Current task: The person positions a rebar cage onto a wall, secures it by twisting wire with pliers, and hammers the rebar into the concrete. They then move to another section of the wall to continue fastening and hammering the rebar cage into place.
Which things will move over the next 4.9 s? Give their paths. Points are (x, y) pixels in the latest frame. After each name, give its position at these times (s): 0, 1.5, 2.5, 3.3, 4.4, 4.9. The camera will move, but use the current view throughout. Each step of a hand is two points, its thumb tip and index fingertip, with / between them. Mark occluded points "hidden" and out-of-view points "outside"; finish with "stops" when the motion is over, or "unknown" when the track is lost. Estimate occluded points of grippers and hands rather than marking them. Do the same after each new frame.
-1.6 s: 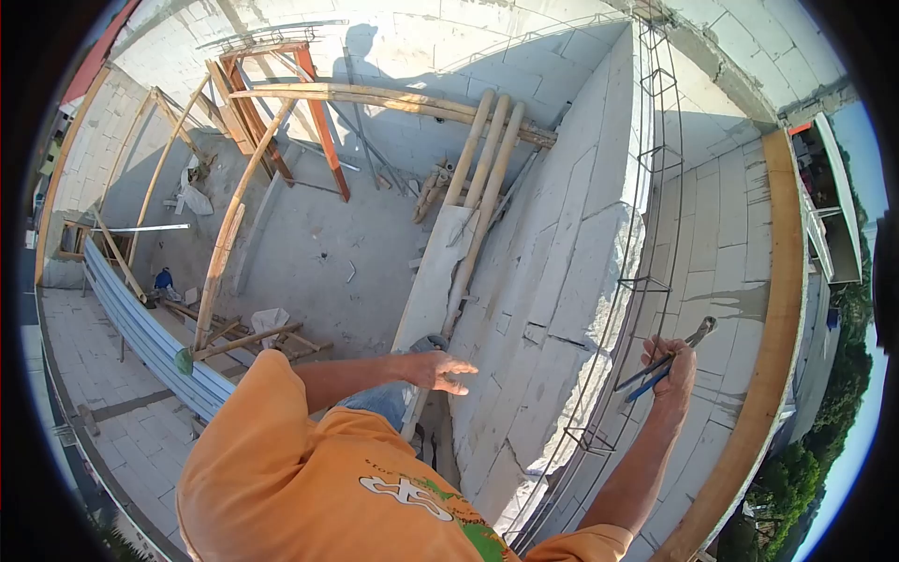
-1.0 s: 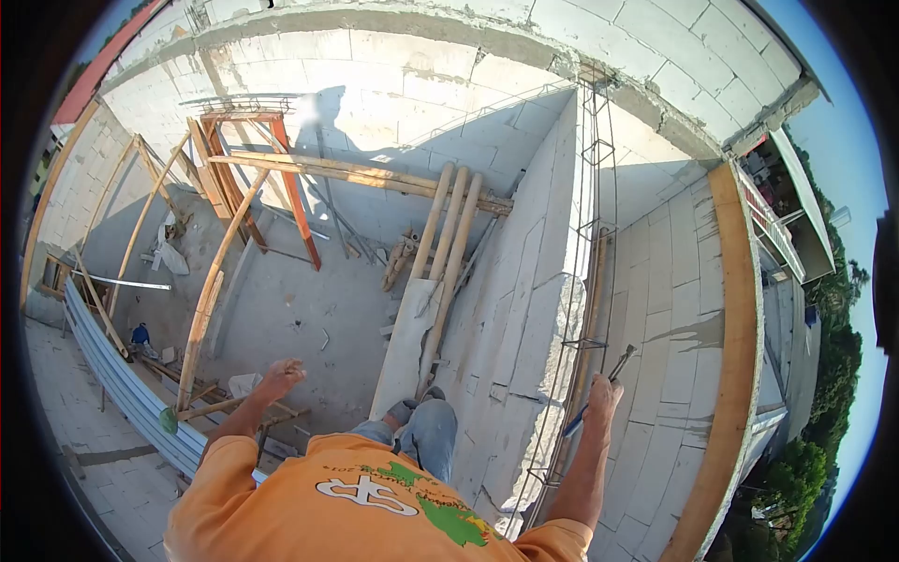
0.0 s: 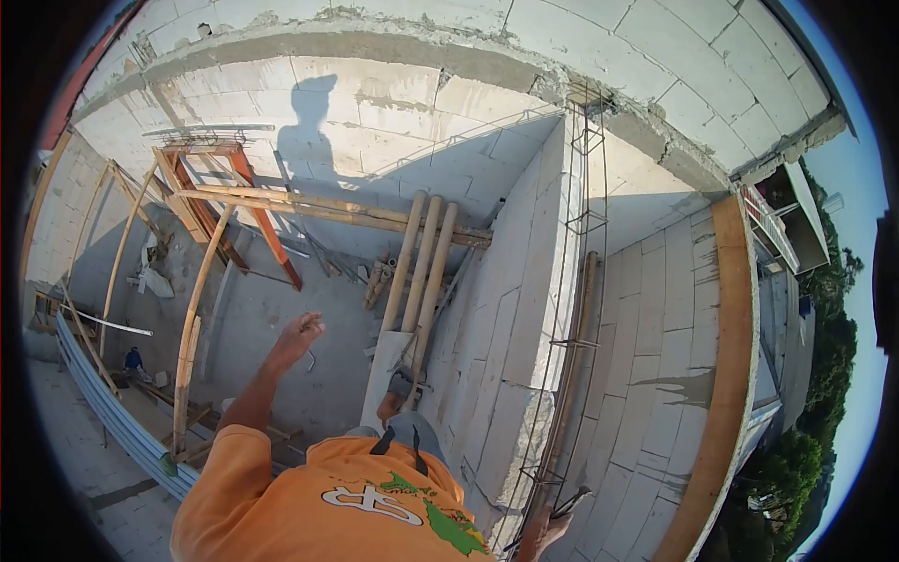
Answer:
long steel rebar cage: (576, 343) (586, 218) (554, 363) (559, 361) (588, 199) (587, 182)
blue-handled pliers: (567, 506) hidden (610, 346) (608, 341) (598, 335) hidden
left hand: (322, 322)/(319, 312) (577, 112)/(576, 121) (579, 121)/(581, 128) (582, 121)/(583, 131) (583, 123)/(584, 128) (578, 115)/(582, 125)
right hand: (552, 502)/(559, 505) (601, 419)/(595, 434) (605, 340)/(605, 355) (603, 335)/(604, 351) (607, 316)/(618, 344) (621, 295)/(632, 323)

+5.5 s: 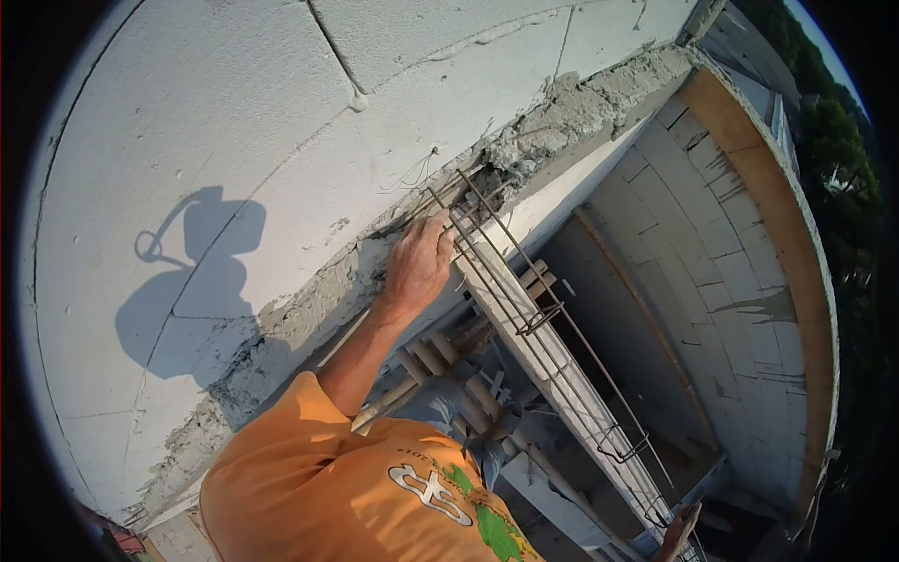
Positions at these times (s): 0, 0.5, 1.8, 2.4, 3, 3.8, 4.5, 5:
long steel rebar cage: (597, 407) (593, 396) (550, 360) (564, 368) (604, 424) (633, 420) hidden hidden
blue-handled pliers: hidden hidden (510, 186) (514, 185) (611, 519) (488, 503) (505, 441) (508, 446)
left hand: (454, 234)/(445, 213) (465, 215)/(452, 208) (461, 220)/(445, 219) (457, 216)/(446, 209) (465, 216)/(452, 211) (455, 186)/(445, 192) unknown
right hand: (692, 500)/(706, 495) (709, 495)/(720, 494) (525, 200)/(523, 163) (531, 210)/(544, 187) (588, 511)/(601, 509) (490, 494)/(483, 500) (502, 437)/(509, 443) (538, 469)/(538, 471)

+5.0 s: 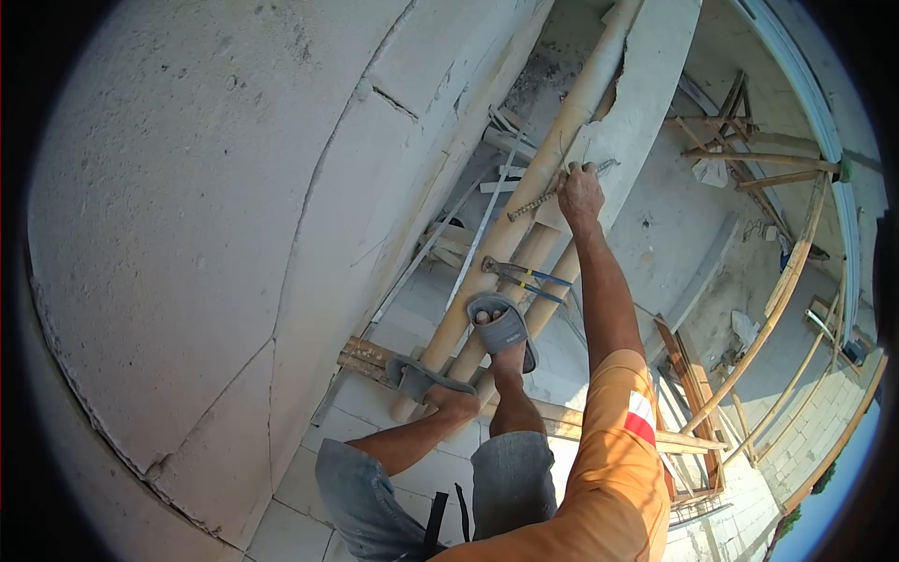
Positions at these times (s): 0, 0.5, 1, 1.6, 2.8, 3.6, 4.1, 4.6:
thin tie wire: (565, 166) (579, 157) (598, 174) (626, 201) hidden outside outside outside
short ribbed rebar piece: (553, 194) (559, 190) (555, 174) hidden hidden hidden hidden hidden
right hand: (565, 172)/(570, 166) (576, 165)/(578, 166) (588, 183)/(591, 185) (610, 215)/(612, 220) unknown

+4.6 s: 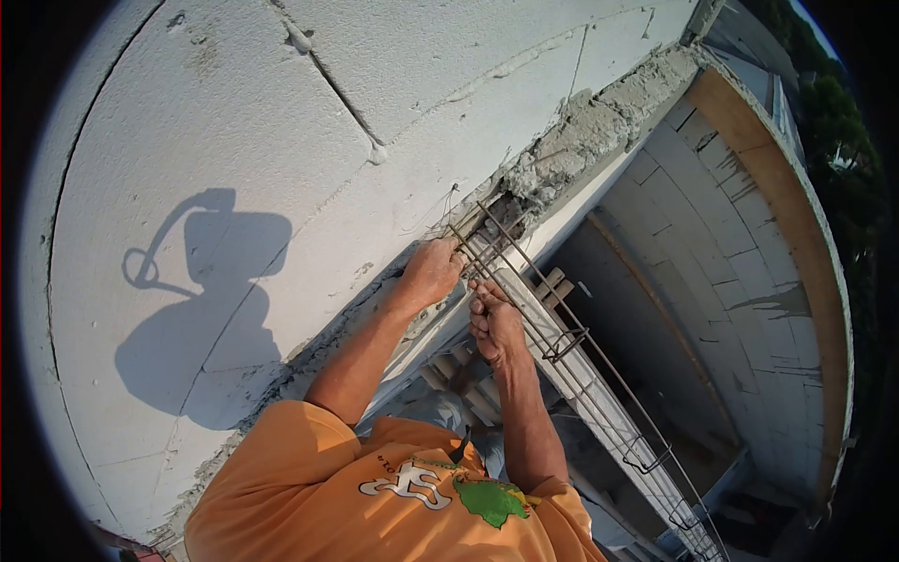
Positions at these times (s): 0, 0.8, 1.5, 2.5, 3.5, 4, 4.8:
long steel rebar cage: (611, 407) (617, 411) (637, 443) (662, 451) (646, 454) (596, 388) (578, 393)
thin tie wire: (472, 278) (476, 273) (476, 252) (471, 248) (488, 252) (496, 255) (475, 251)
right hand: (484, 284)/(472, 280) (483, 290)/(476, 277) (499, 268)/(500, 261) (489, 261)/(492, 247) (479, 263)/(478, 238) (538, 265)/(521, 246) (490, 261)/(492, 253)

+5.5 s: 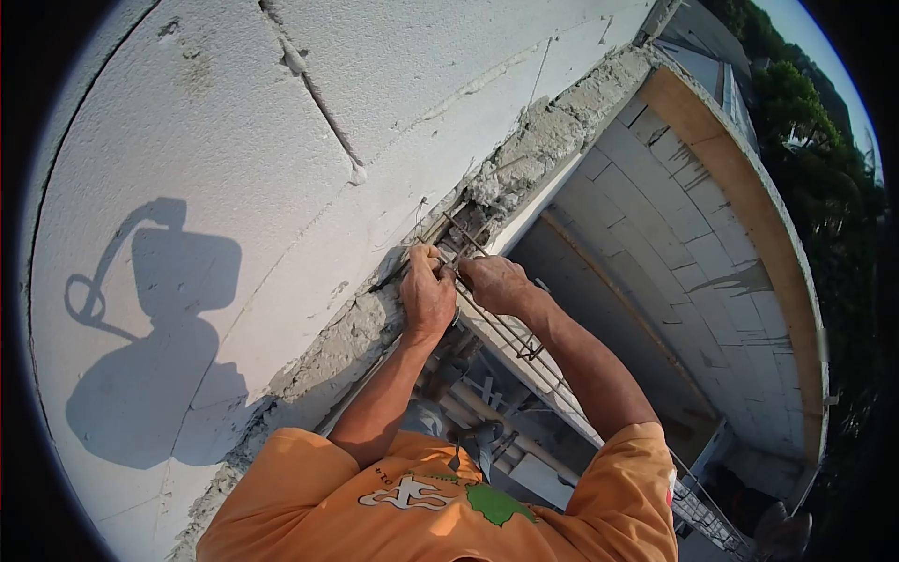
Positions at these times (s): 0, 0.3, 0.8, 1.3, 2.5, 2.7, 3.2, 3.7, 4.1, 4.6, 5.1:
long steel rebar cage: (559, 386) (641, 433) (640, 435) (637, 434) (601, 393) (606, 399) (611, 406) (561, 388) (635, 427) (630, 434) (679, 473)
left hand: (444, 264)/(433, 248) (450, 263)/(440, 248) (446, 257)/(436, 249) (448, 259)/(437, 248) (451, 260)/(433, 253) (452, 266)/(434, 258) (467, 284)/(440, 268) (452, 270)/(437, 260) (449, 267)/(433, 257) (445, 267)/(430, 247) (453, 267)/(430, 239)
right hand: (475, 281)/(468, 275) (474, 283)/(472, 270) (470, 285)/(466, 268) (479, 291)/(479, 265) (470, 285)/(474, 277) (467, 275)/(469, 259) (460, 290)/(458, 267) (458, 263)/(448, 244) (482, 267)/(481, 251) (443, 278)/(443, 271) (545, 465)/(540, 454)

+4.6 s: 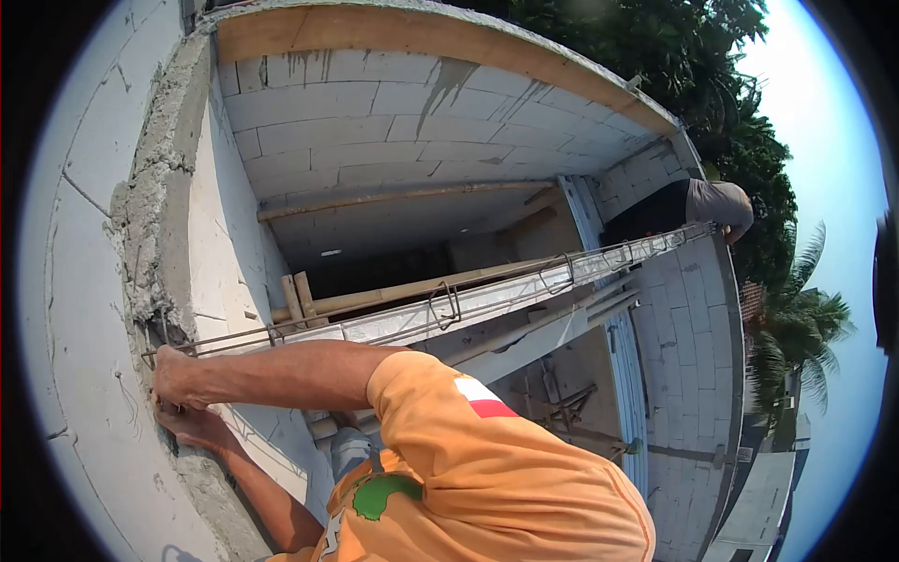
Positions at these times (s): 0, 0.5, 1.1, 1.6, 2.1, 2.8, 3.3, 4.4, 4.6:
long steel rebar cage: (447, 305) (545, 267) (545, 267) (545, 267) (545, 267) (308, 431) (228, 478) (233, 507) (225, 533)
blue-handled pliers: hidden hidden (469, 379) (473, 395) (477, 411) (388, 307) (189, 340) (164, 365) (172, 377)
thin tie wire: hidden hidden hidden hidden hidden hidden (176, 387) (169, 405) (168, 413)
right hand: (189, 393)/(185, 387) (375, 434)/(365, 428) unknown

